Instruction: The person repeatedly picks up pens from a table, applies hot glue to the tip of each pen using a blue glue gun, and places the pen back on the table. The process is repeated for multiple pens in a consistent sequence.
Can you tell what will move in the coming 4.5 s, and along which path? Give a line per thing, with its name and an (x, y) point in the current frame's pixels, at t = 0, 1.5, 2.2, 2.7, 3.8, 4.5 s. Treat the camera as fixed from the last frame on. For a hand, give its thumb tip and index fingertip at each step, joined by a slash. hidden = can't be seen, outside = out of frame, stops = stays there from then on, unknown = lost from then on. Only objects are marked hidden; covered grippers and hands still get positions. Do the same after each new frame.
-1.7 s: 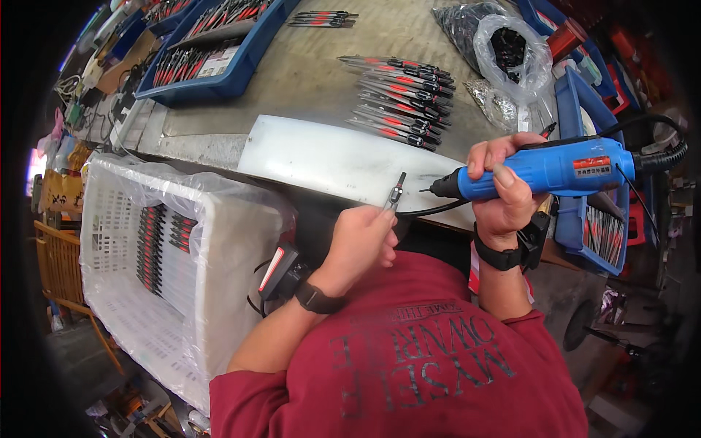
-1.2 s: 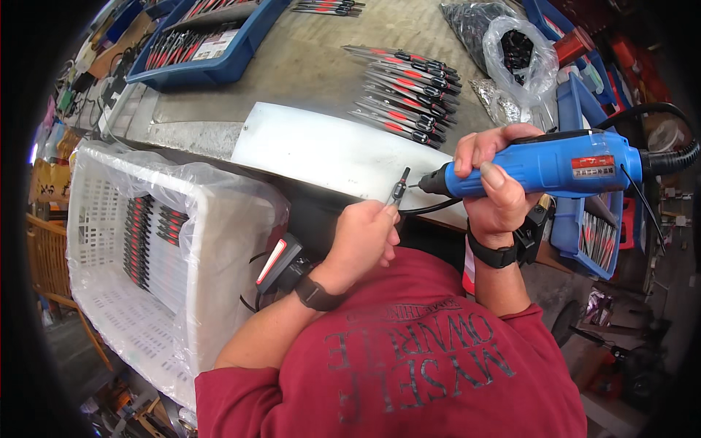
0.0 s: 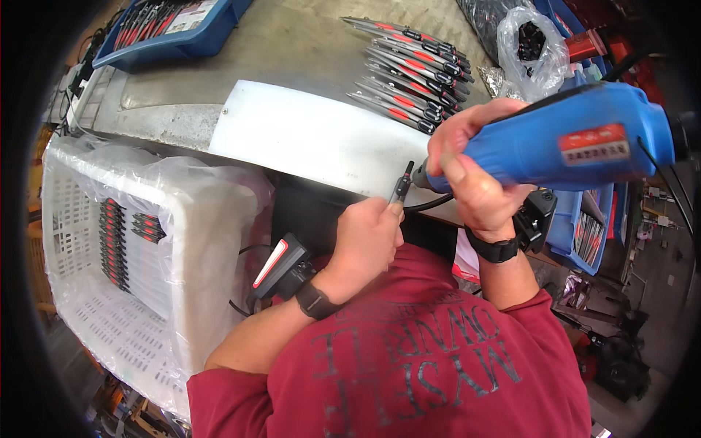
blue electric glue gun tool: (548, 142) (556, 159) (525, 102) (582, 191) (576, 200) (568, 183)
silver and red pen with black tip: (399, 193) hidden (399, 192) (393, 166) hidden hidden
right hand: (437, 161)/(481, 96) (473, 168)/(495, 101) (408, 144)/(436, 81) (528, 178)/(562, 129) (547, 197)/(563, 162) (547, 187)/(556, 152)

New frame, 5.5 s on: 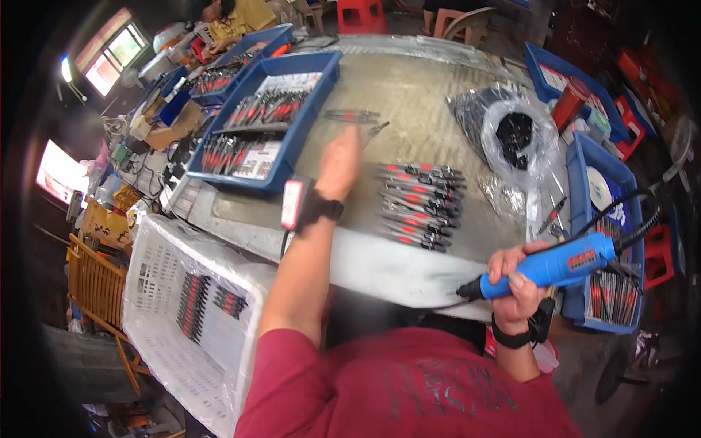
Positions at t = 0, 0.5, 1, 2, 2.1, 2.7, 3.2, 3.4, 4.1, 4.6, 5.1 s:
blue electric glue gun tool: (542, 268) (541, 272) (516, 277) (490, 273) (490, 273) (477, 263) (485, 252) (484, 253) (476, 257) (466, 239) (457, 239)
silver and red pen with black tip: (367, 137) (403, 293) (407, 292) stops
left hand: (362, 142)/(356, 136) (399, 304)/(401, 310) (407, 302)/(410, 314) stops
right hand: (513, 279)/(536, 235) (504, 273)/(530, 235) (470, 284)/(497, 239) (442, 283)/(468, 230) (442, 284)/(468, 230) (415, 283)/(434, 232) (423, 270)/(438, 231) (422, 272)/(441, 224) (419, 275)/(436, 228) (405, 266)/(416, 222) (399, 271)/(410, 231)

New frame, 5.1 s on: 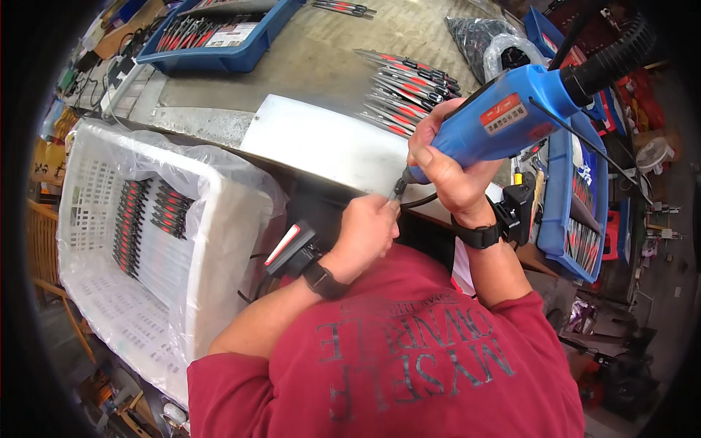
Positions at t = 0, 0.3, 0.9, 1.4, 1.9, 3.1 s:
blue electric glue gun tool: (495, 120) (550, 167) (562, 197) (559, 191) (516, 158) (478, 153)
silver and red pen with black tip: (398, 193) (394, 188) (403, 137) (405, 134) (395, 133) (393, 134)
left hand: (396, 202)/(396, 219) (392, 200)/(392, 217) (400, 151)/(399, 164) (403, 147)/(402, 160) (393, 147)/(393, 156) (390, 149)/(392, 153)
right hand: (417, 149)/(437, 104) (482, 158)/(514, 117) (528, 185)/(554, 160) (531, 184)/(548, 159) (491, 161)/(504, 141) (512, 152)/(518, 142)

